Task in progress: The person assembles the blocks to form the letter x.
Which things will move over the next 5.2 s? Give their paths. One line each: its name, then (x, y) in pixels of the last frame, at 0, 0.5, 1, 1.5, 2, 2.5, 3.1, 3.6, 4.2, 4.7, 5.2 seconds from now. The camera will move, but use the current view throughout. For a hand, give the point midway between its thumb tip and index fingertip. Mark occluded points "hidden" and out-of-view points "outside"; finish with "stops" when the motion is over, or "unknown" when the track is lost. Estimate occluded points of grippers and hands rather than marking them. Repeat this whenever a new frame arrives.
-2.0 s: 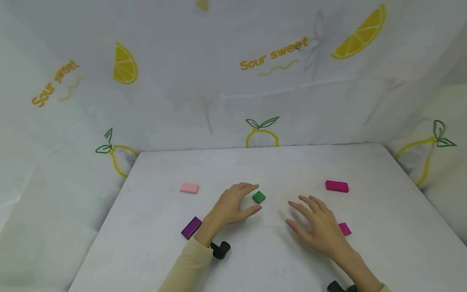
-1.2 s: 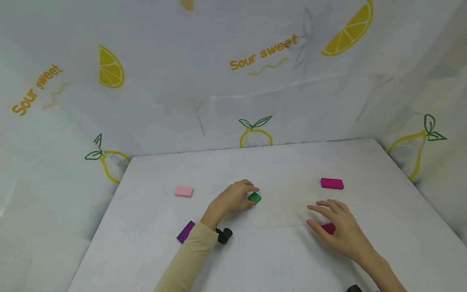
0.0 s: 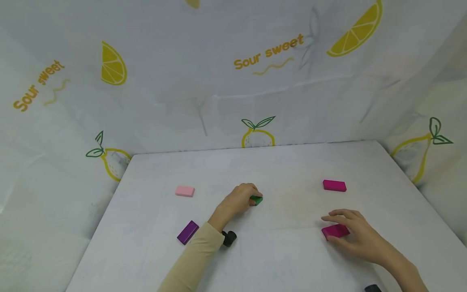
magenta rectangular block: (336, 231) (335, 232) (332, 232) (319, 229) (304, 222) (285, 217) (270, 212) (266, 209) stops
right hand: (332, 231) (333, 239) (329, 237) (318, 232) (304, 223) (286, 216) (270, 212) (268, 209) (267, 207) stops

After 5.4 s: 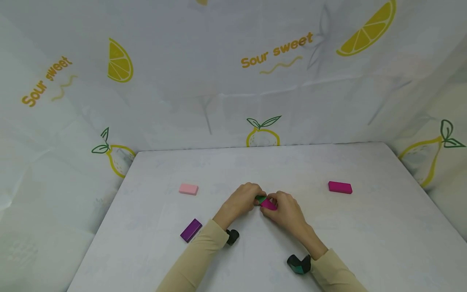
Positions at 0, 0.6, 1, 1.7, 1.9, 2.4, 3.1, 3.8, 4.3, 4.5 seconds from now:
left hand: (268, 200) (268, 200) (268, 200) (268, 200) (268, 201) (265, 194) (213, 202) (202, 224) (199, 227) (199, 228)

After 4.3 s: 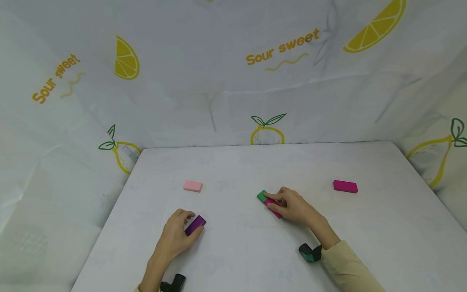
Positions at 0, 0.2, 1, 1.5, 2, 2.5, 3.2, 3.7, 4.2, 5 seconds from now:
purple rectangular block: (195, 226) (195, 226) (195, 226) (194, 227) (197, 224) (205, 218) (231, 211) (241, 207) (248, 206) (254, 205)
left hand: (204, 224) (203, 225) (203, 227) (204, 228) (205, 225) (213, 220) (239, 211) (249, 208) (256, 207) (261, 206)

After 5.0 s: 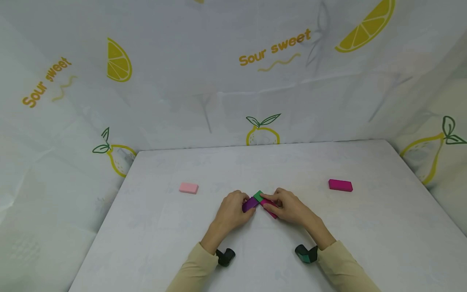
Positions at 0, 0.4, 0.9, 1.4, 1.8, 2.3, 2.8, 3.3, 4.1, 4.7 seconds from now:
left hand: (257, 207) (258, 207) (258, 206) (258, 206) (259, 206) (259, 206) (263, 200) (267, 199) stops
right hand: (268, 202) (269, 203) (269, 203) (269, 203) (269, 203) (269, 203) (269, 203) (269, 203) (271, 202) (306, 191)

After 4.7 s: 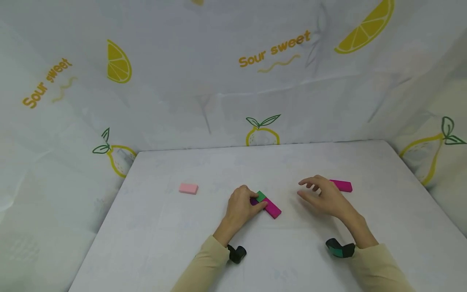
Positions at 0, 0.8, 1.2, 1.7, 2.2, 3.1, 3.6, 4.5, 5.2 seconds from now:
magenta rectangular block: (341, 186) (341, 186) (341, 186) (339, 185) (339, 184) (333, 183) (323, 181) (299, 178) (277, 182)
right hand: (306, 191) (340, 183) (338, 185) (338, 187) (339, 187) (334, 186) (324, 184) (300, 182) (278, 185)

